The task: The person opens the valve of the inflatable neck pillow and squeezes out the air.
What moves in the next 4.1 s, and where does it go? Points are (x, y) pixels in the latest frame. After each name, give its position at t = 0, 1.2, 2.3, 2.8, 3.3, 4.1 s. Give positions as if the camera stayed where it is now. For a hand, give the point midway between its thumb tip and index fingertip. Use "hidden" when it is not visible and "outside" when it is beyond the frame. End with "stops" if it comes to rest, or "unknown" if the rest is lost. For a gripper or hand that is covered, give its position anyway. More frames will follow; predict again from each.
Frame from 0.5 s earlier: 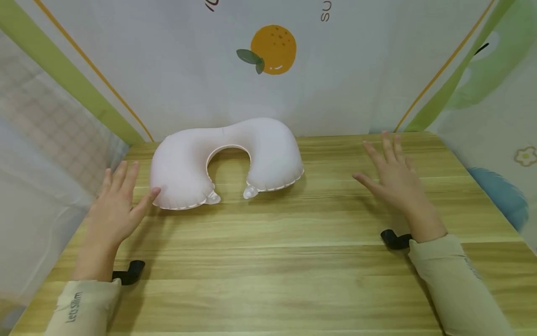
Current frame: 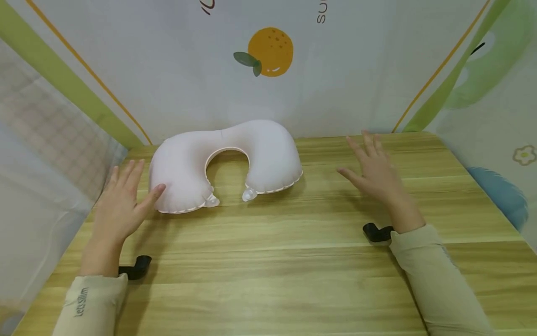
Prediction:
left hand: (147, 174) (156, 156) unknown
right hand: (339, 153) (289, 145) (277, 154) (277, 157) (277, 157) (282, 159)

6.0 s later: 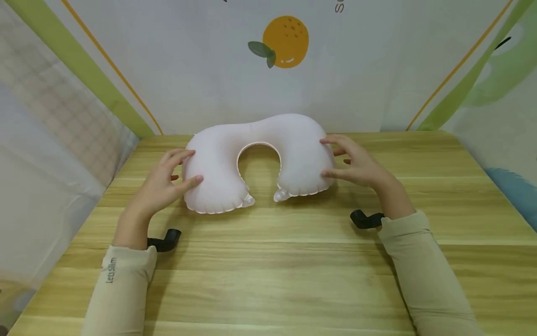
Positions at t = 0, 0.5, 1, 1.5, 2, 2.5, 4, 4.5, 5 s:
pale pink inflatable neck pillow: (257, 133) (261, 135) (268, 139) (273, 143) (281, 148) (280, 149) (288, 154) (290, 156) (295, 162)
left hand: (194, 165) (197, 169) (201, 173) (204, 179) (209, 183) (203, 169) (215, 171) (217, 173) (220, 179)
right hand: (318, 158) (327, 163) (334, 168) (343, 175) (355, 184) (352, 162) (353, 163) (356, 167) (365, 174)

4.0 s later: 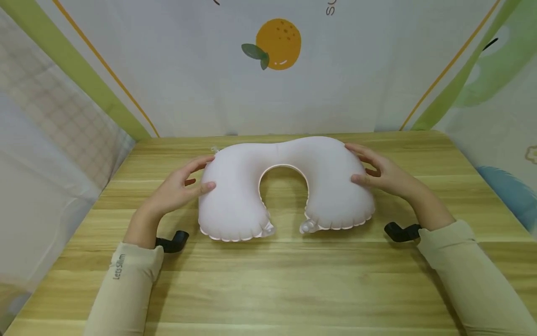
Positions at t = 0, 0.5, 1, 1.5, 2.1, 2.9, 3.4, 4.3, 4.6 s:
pale pink inflatable neck pillow: (282, 154) (283, 156) (288, 162) (296, 169) (301, 172) stops
left hand: (210, 171) (211, 174) (215, 179) (221, 186) (225, 188) (213, 182) (208, 170) (224, 161) (228, 161)
right hand: (346, 162) (349, 166) (357, 174) (368, 181) (376, 184) (379, 172) (356, 148) (290, 145) (274, 148)

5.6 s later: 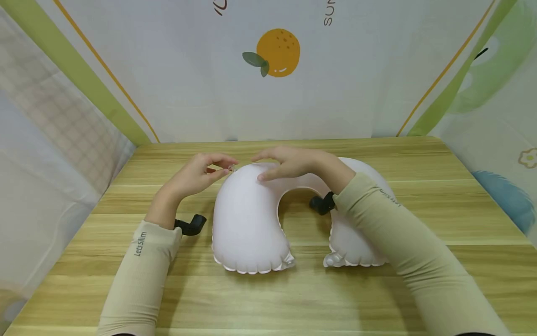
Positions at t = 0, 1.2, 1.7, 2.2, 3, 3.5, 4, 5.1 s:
left hand: (230, 168) (228, 170) (227, 170) (227, 172) (229, 169) (230, 171) (228, 174) (230, 190)

